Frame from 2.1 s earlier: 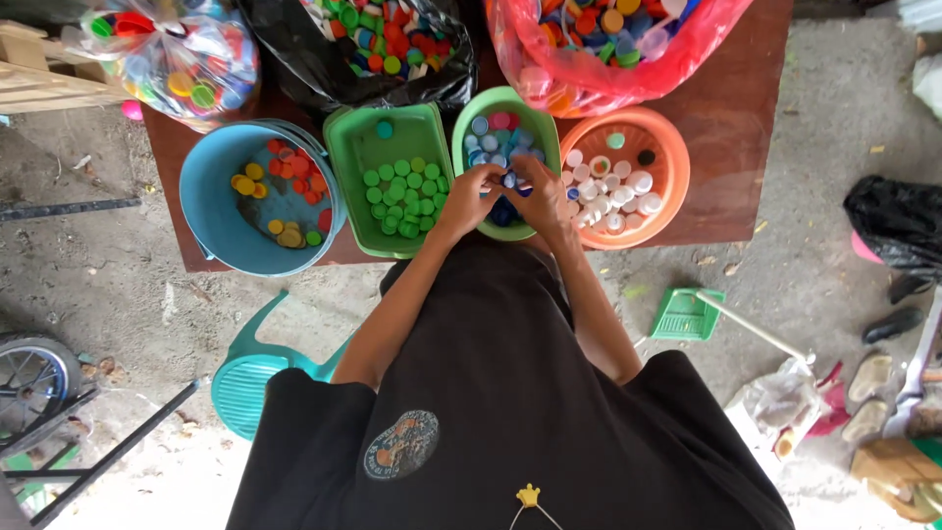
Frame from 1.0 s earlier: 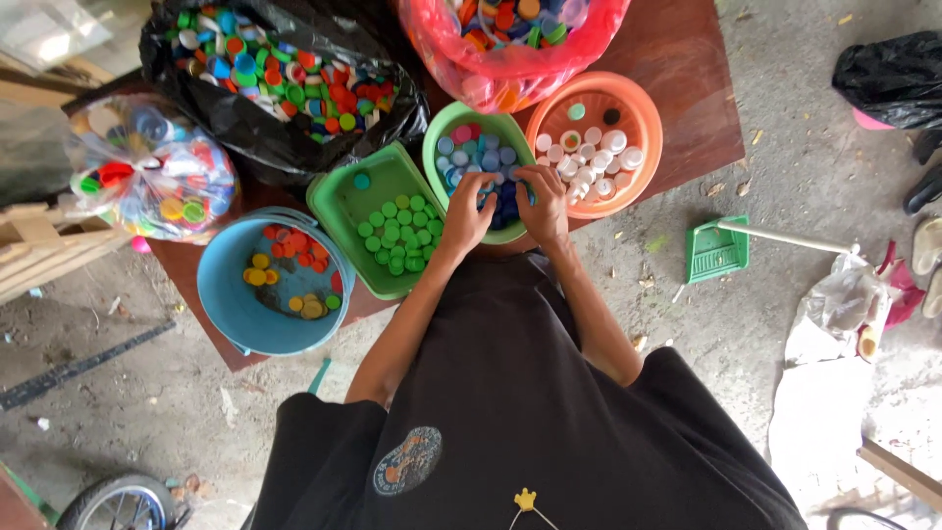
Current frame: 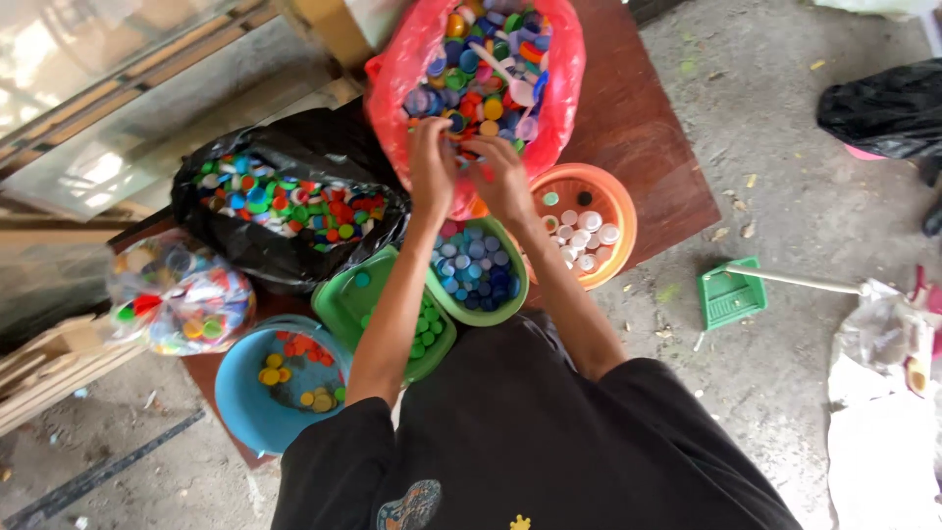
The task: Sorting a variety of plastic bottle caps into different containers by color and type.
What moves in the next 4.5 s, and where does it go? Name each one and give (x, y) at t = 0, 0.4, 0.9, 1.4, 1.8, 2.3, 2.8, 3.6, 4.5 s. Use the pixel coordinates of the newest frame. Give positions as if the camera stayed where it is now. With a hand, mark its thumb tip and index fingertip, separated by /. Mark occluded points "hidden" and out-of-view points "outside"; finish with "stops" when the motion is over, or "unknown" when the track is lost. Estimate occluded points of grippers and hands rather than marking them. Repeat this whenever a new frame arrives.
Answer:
white bottle cap: hidden hidden hidden hidden hidden (487, 159) (480, 164) (483, 159) (473, 222)
left hand: (442, 142)/(445, 121) (427, 144)/(423, 134) (438, 154)/(439, 136) (434, 158)/(431, 138) (454, 160)/(448, 142) (473, 166)/(477, 151) (478, 170)/(470, 151) (479, 176)/(473, 150) (472, 234)/(470, 204)
right hand: (471, 162)/(467, 140) (432, 152)/(428, 133) (443, 162)/(439, 142) (443, 165)/(437, 146) (460, 174)/(453, 147) (483, 163)/(488, 141) (475, 160)/(480, 146) (476, 165)/(488, 135) (472, 234)/(477, 205)

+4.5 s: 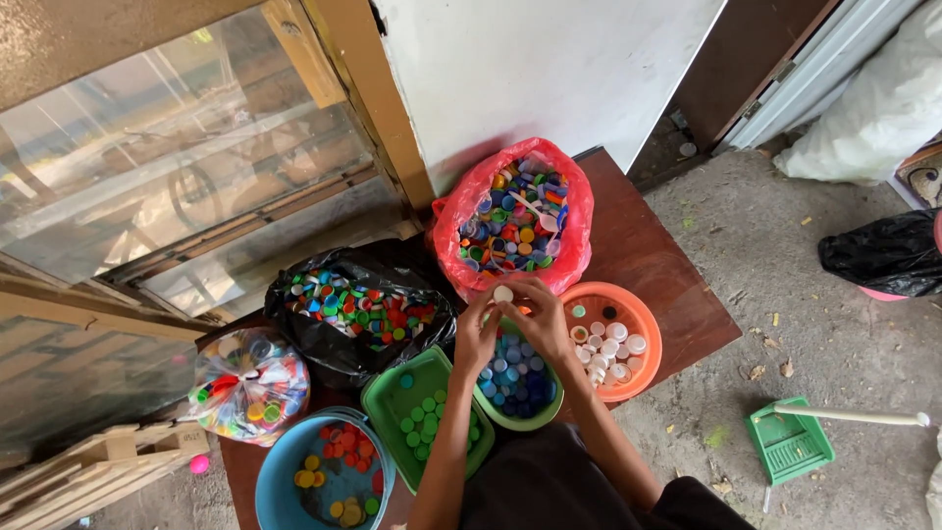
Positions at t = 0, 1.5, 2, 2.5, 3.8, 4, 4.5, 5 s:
white bottle cap: (503, 294) (617, 329) (622, 342) (607, 337) (612, 334) (618, 330) (603, 337) (611, 337)
left hand: (502, 306)/(500, 281) (619, 342)/(624, 317) (621, 355)/(624, 328) (609, 349)/(609, 324) (608, 348)/(614, 323) (612, 346)/(620, 316) (600, 365)/(606, 327) (600, 359)/(608, 322)
right hand: (502, 303)/(506, 280) (623, 328)/(620, 315) (632, 335)/(619, 323) (609, 339)/(608, 326) (595, 344)/(604, 327) (606, 336)/(612, 322) (597, 342)/(604, 322) (601, 344)/(615, 318)

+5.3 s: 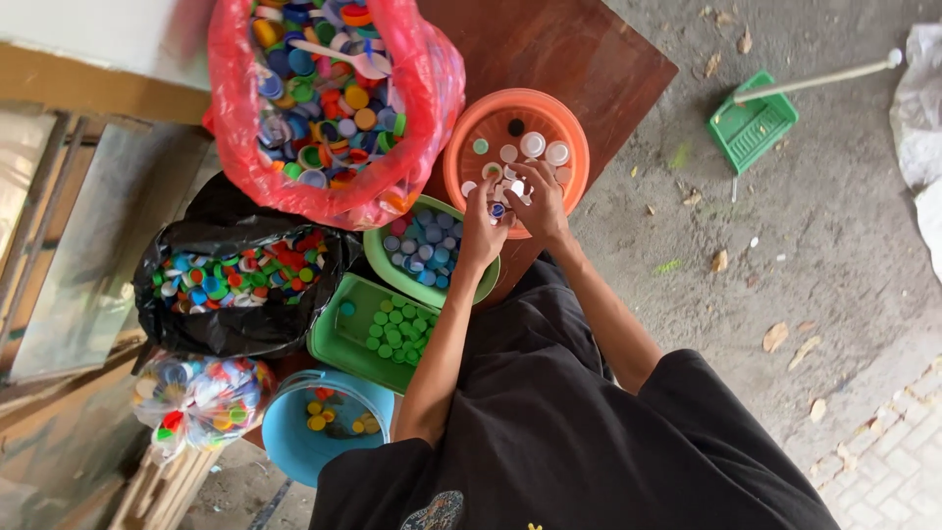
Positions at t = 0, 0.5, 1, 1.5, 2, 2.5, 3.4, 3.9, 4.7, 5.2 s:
green bottle cap: hidden hidden hidden hidden hidden (249, 294) (288, 338) (313, 349) (307, 379) (303, 379)
left hand: (513, 213)/(494, 175) (426, 237)/(400, 216) (354, 293)/(326, 284) (305, 322)/(267, 324) (260, 304)/(227, 305) (257, 294)/(238, 292) (298, 339)/(290, 331) (326, 363)/(311, 358) (316, 384)/(288, 391) (310, 390)/(282, 395)
right hand: (507, 195)/(510, 163) (403, 210)/(390, 188) (334, 302)/(305, 294) (290, 322)/(257, 316) (264, 291)/(247, 286) (254, 296)/(233, 295) (285, 354)/(258, 353) (321, 350)/(311, 340) (310, 362)/(300, 363) (311, 361)/(297, 360)

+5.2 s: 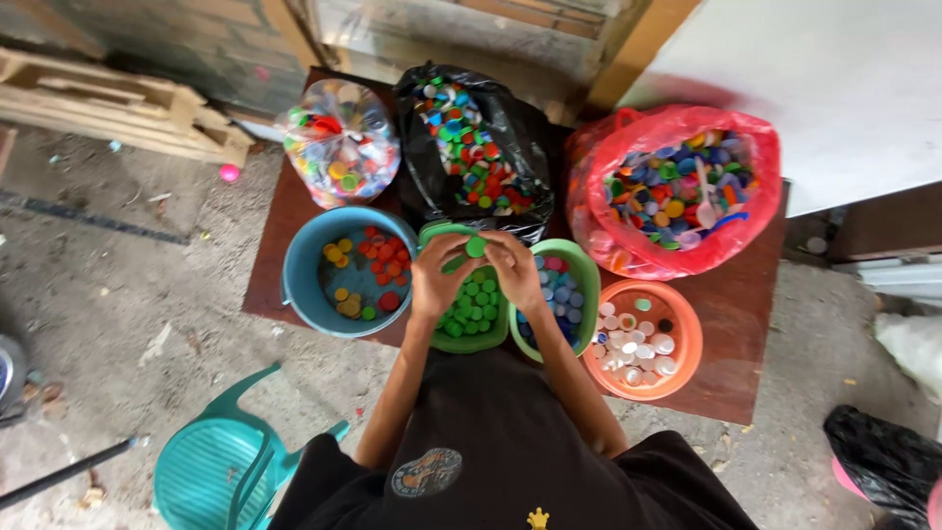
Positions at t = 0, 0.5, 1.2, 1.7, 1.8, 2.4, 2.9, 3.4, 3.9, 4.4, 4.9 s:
green bottle cap: (475, 247) (490, 264) (495, 264) (510, 267) (510, 265) (487, 270) (472, 293) hidden hidden hidden hidden
left hand: (475, 259)/(466, 236) (487, 281)/(483, 254) (491, 276)/(492, 249) (506, 278)/(504, 255) (504, 276)/(502, 255) (483, 279)/(480, 259) (470, 312)/(468, 274) (474, 308)/(477, 279) (522, 265)/(524, 244) (650, 238)/(661, 227) (684, 221)/(708, 206)
right hand: (489, 248)/(481, 234) (499, 274)/(493, 252) (502, 278)/(500, 254) (512, 282)/(511, 254) (510, 279)/(509, 252) (485, 278)/(484, 258) (485, 306)/(475, 281) (507, 279)/(503, 255) (528, 274)/(536, 246) (669, 255)/(684, 238) (697, 227)/(721, 210)

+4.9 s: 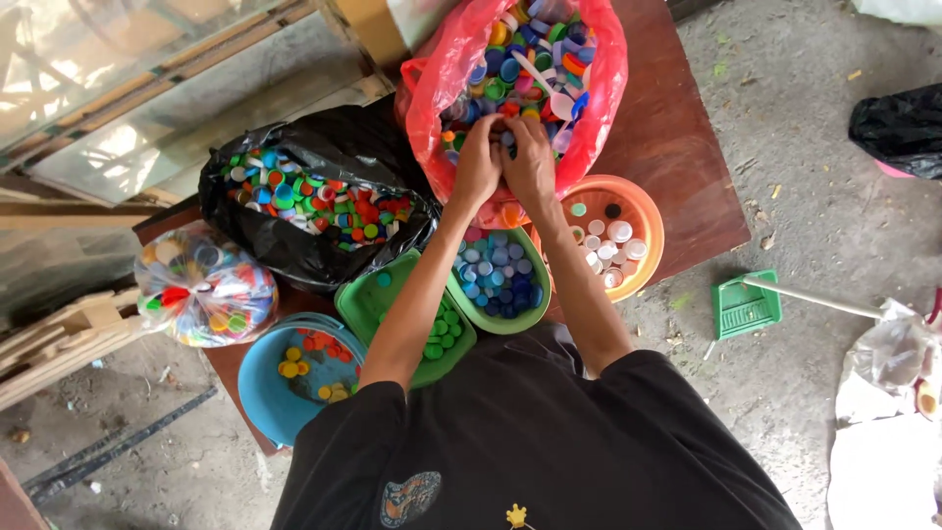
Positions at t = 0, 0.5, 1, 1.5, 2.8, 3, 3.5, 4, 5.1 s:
pale blue bottle cap: (506, 140) (509, 152) (478, 248) (453, 269) (486, 264) (482, 260) hidden hidden hidden
left hand: (495, 142)/(499, 114) (502, 169)/(504, 143) (478, 258)/(476, 234) (457, 277)/(446, 259) (471, 271)/(469, 255) (471, 269)/(467, 251) (479, 263)/(479, 247) (489, 209)/(494, 202) (475, 158)/(472, 139)
right hand: (503, 145)/(503, 116) (506, 154)/(515, 130) (474, 251)/(478, 227) (449, 277)/(447, 244) (481, 270)/(479, 252) (480, 266)/(472, 247) (488, 272)/(488, 246) (506, 214)/(511, 191) (480, 156)/(482, 125)

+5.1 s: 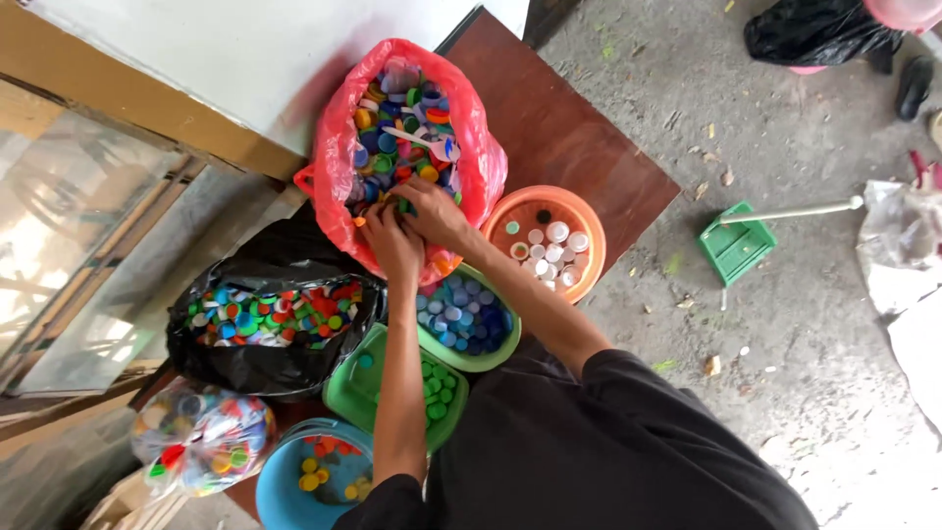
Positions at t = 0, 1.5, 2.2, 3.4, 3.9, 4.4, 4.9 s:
green bottle cap: (403, 206) (460, 242) (472, 264) (391, 399) (398, 406) hidden hidden
left hand: (403, 218)/(393, 203) (463, 248)/(449, 229) (481, 279)/(466, 251) (390, 407)/(378, 395) (406, 410)/(384, 398) (394, 366)/(374, 356) (421, 283)/(398, 265)
right hand: (404, 216)/(393, 189) (453, 256)/(464, 230) (477, 279)/(483, 246) (397, 408)/(379, 401) (412, 411)/(387, 404) (401, 376)/(380, 359) (434, 286)/(423, 254)

